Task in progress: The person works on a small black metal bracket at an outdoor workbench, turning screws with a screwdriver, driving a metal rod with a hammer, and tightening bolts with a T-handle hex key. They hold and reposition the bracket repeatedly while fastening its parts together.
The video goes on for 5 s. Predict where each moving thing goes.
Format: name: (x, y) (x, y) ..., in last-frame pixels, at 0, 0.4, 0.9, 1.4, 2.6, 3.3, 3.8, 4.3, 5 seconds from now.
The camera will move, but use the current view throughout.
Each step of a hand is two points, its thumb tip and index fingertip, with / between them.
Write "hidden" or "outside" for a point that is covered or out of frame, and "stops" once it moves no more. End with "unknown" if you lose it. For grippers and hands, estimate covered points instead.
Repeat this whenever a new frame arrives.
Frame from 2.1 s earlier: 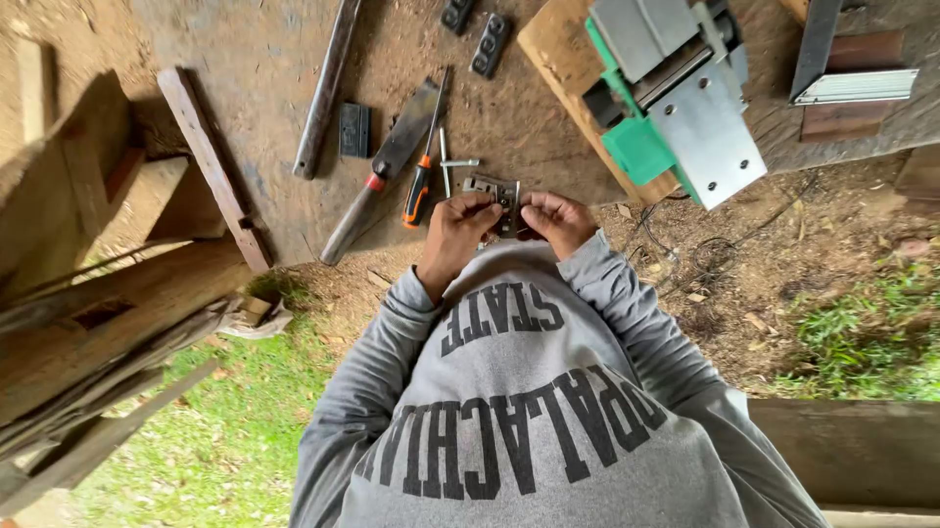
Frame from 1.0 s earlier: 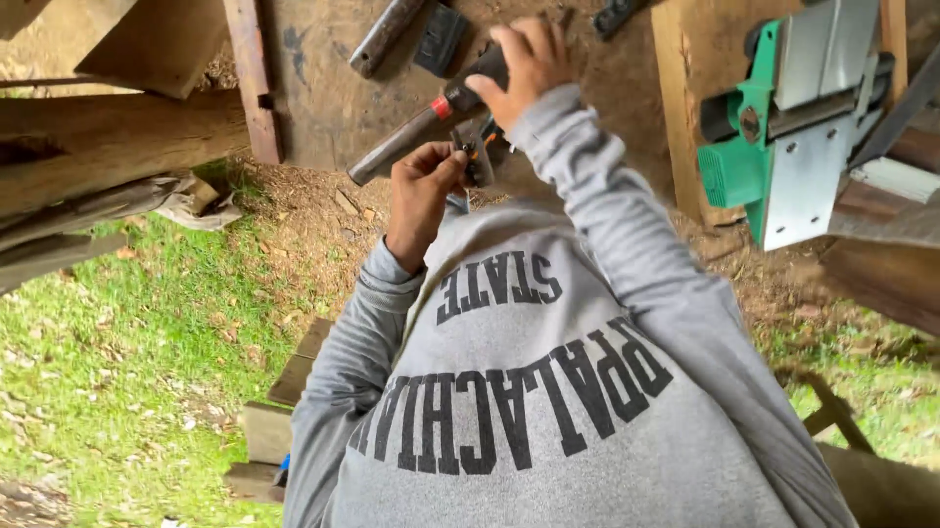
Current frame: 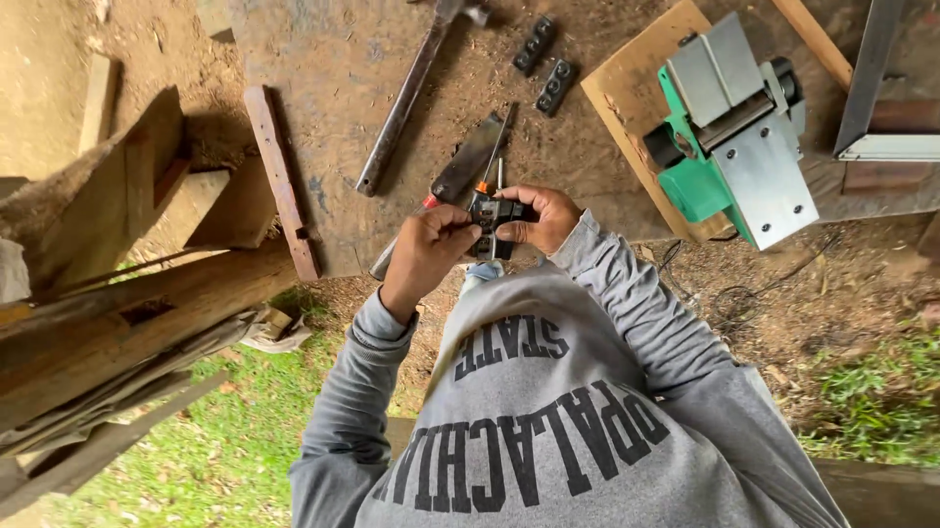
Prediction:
black rectangular block: (507, 213) (516, 223) (523, 219) (546, 198) (538, 218) (531, 218) (536, 220) (516, 236) (527, 231)
slotted metal bracket: (486, 226) (494, 244) (509, 236) (526, 200) (521, 211) (516, 212) (516, 217) (503, 233) (507, 227)
left hand: (477, 231)/(474, 230) (489, 269)/(501, 195) (498, 260)/(516, 192) (540, 246)/(514, 186) (501, 245)/(495, 212) (511, 260)/(491, 210) (512, 264)/(483, 220) (527, 262)/(476, 218) (513, 267)/(475, 226)
right hand: (502, 230)/(493, 200) (504, 247)/(490, 215) (510, 240)/(497, 215) (523, 212)/(528, 192) (525, 219)/(545, 167) (521, 221)/(538, 171) (519, 226)/(541, 169) (526, 224)/(517, 182) (512, 236)/(531, 175)

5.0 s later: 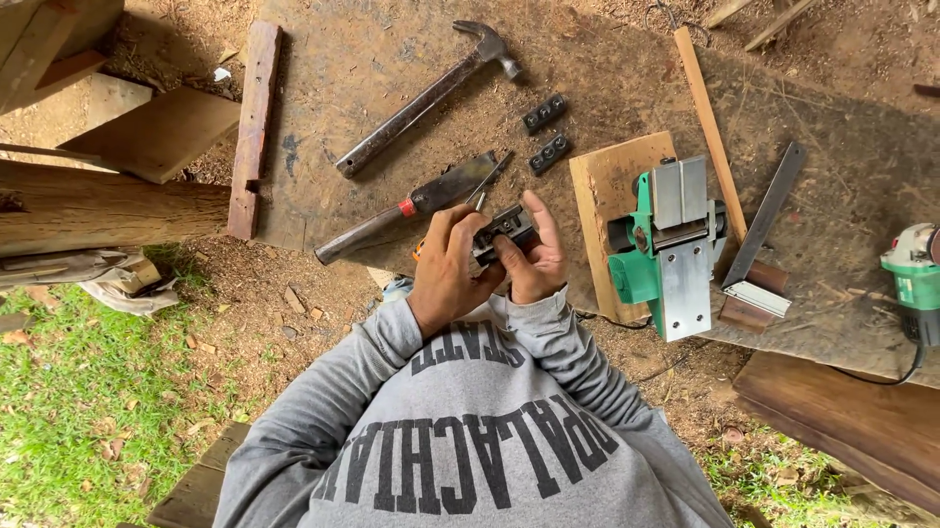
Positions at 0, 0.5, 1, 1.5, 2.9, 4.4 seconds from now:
black rectangular block: (514, 241) (515, 244) (513, 244) (511, 241) (529, 288) (539, 289)
slotted metal bracket: (501, 230) (502, 234) (502, 231) (501, 228) (535, 277) (543, 279)
left hand: (495, 266)/(484, 214) (495, 258)/(486, 219) (495, 257)/(484, 216) (500, 257)/(484, 212) (508, 289)/(541, 264) (518, 303)/(547, 268)
right hand: (500, 241)/(530, 197) (495, 249)/(535, 202) (496, 245)/(538, 200) (511, 248)/(535, 206) (539, 296)/(548, 264) (554, 296)/(552, 263)

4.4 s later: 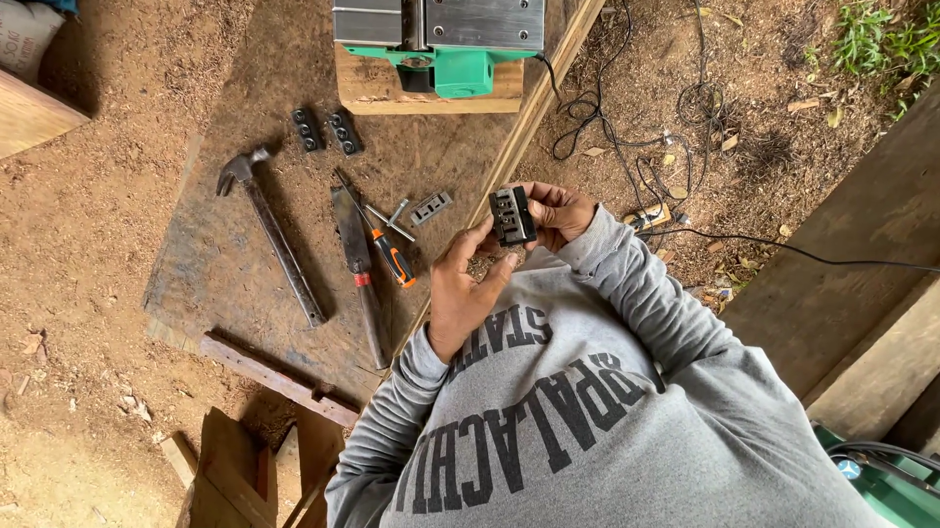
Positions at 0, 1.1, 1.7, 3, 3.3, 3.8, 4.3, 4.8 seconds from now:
black rectangular block: (523, 214) (507, 227) (504, 214) (466, 179) (460, 176) (462, 188) stops
slotted metal bracket: (507, 216) (500, 221) (494, 209) (460, 175) (454, 173) (457, 184) stops
orange and black screwdriver: (379, 238) (379, 238) (379, 238) (397, 237) (366, 234) (409, 178) (412, 153) (412, 159)
left hand: (512, 258)/(490, 216) (507, 251)/(480, 216) (492, 240)/(472, 202) (433, 264)/(395, 249) (395, 276)/(370, 264) (422, 217)/(396, 217) (422, 189)/(396, 185) (420, 190)/(394, 191)
right hand: (533, 204)/(504, 191) (510, 234)/(501, 196) (497, 224)/(500, 194) (473, 194)/(470, 178) (469, 197)/(467, 178) (470, 199)/(468, 182) (470, 203)/(470, 186) (470, 206)/(471, 190)

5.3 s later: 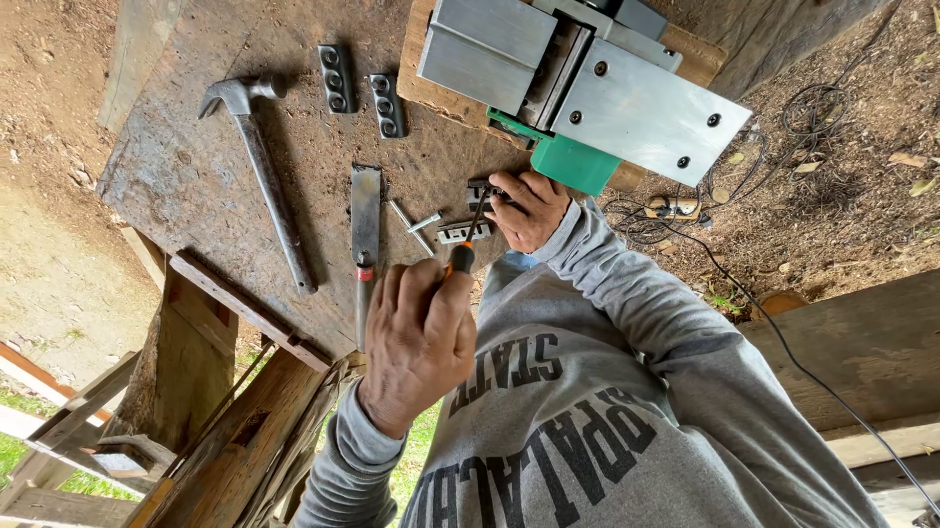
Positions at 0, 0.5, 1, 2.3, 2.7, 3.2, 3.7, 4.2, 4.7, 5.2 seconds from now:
black rectangular block: (486, 198) (485, 198) (484, 199) (504, 200) (497, 224) (475, 264) (466, 274) (461, 274) (442, 280) (458, 286)
slotted metal bracket: (482, 192) (480, 193) (478, 193) (501, 185) (477, 225) (449, 291) (446, 298) (405, 322) (397, 324) (412, 323)
orange and black screwdriver: (464, 249) (458, 245) (431, 255) (342, 234) stops
left hand: (468, 293)/(459, 270) (473, 281)/(446, 258) (416, 293)/(402, 279) (481, 219)/(472, 170) (463, 295)/(390, 240) (464, 333)/(397, 280) (463, 338)/(400, 284) (445, 350)/(374, 298) (433, 347)/(365, 303) (445, 345)/(380, 301)
right hand: (487, 215)/(497, 203) (487, 214)/(496, 202) (487, 214)/(494, 202) (520, 243)/(528, 214) (489, 221)/(485, 210) (465, 270)/(464, 261) (454, 282)/(463, 263) (452, 277)/(454, 258) (462, 309)/(421, 243) (459, 286)/(433, 252)

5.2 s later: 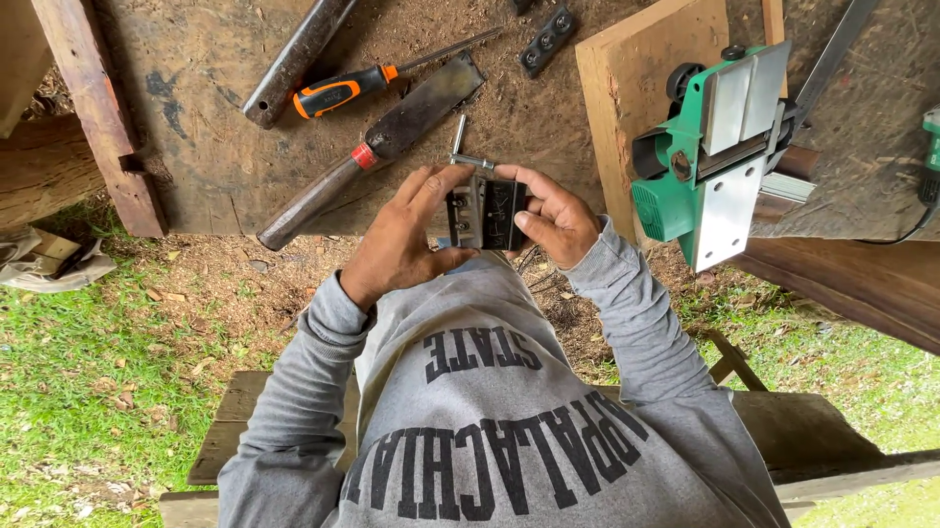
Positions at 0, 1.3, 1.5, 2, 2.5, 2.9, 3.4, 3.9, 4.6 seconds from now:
slotted metal bracket: (466, 213) (419, 209) (420, 212) (454, 227) (476, 225) (479, 226) (489, 222) (481, 230) (479, 222)
left hand: (468, 258)/(466, 166) (427, 243)/(421, 163) (428, 248)/(422, 169) (453, 261)/(460, 182) (473, 263)/(485, 185) (476, 262)/(485, 185) (489, 270)/(486, 179) (468, 227)/(469, 227) (470, 217)/(468, 221)
right hand: (518, 215)/(501, 171) (515, 216)/(503, 181) (514, 216)/(501, 181) (512, 218)/(497, 186) (507, 221)/(491, 185) (506, 222)/(489, 184) (494, 224)/(489, 194) (491, 234)/(486, 206) (490, 226)/(488, 199)

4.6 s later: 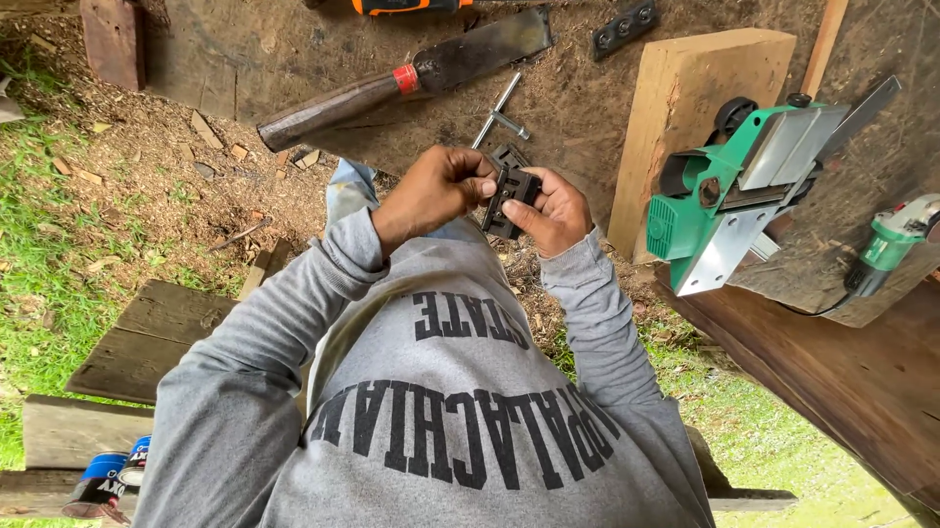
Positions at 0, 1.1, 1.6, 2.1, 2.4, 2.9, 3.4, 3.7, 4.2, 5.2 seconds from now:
black rectangular block: (517, 202) (520, 205) (519, 206) (519, 203) (519, 201) (522, 199) (512, 206) (514, 202) (523, 194) (535, 184)
slotted metal bracket: (501, 198) (503, 201) (503, 203) (502, 198) (503, 197) (508, 195) (503, 194) (506, 190) (505, 197) (544, 90)
left hand: (496, 189)/(492, 193) (491, 203)/(492, 195) (491, 203)/(493, 197) (492, 200)/(495, 194) (495, 198)/(496, 193) (503, 196)/(499, 193) (505, 171)/(498, 182) (508, 167)/(500, 179) (508, 231)/(540, 159) (523, 121)/(548, 55)
right hand: (510, 205)/(514, 179) (512, 206)/(515, 179) (510, 207)/(513, 179) (512, 204)/(512, 179) (512, 202)/(513, 178) (522, 197)/(516, 175) (531, 189)/(510, 189) (534, 185)/(514, 184) (532, 188)/(524, 171) (548, 188)/(551, 164)

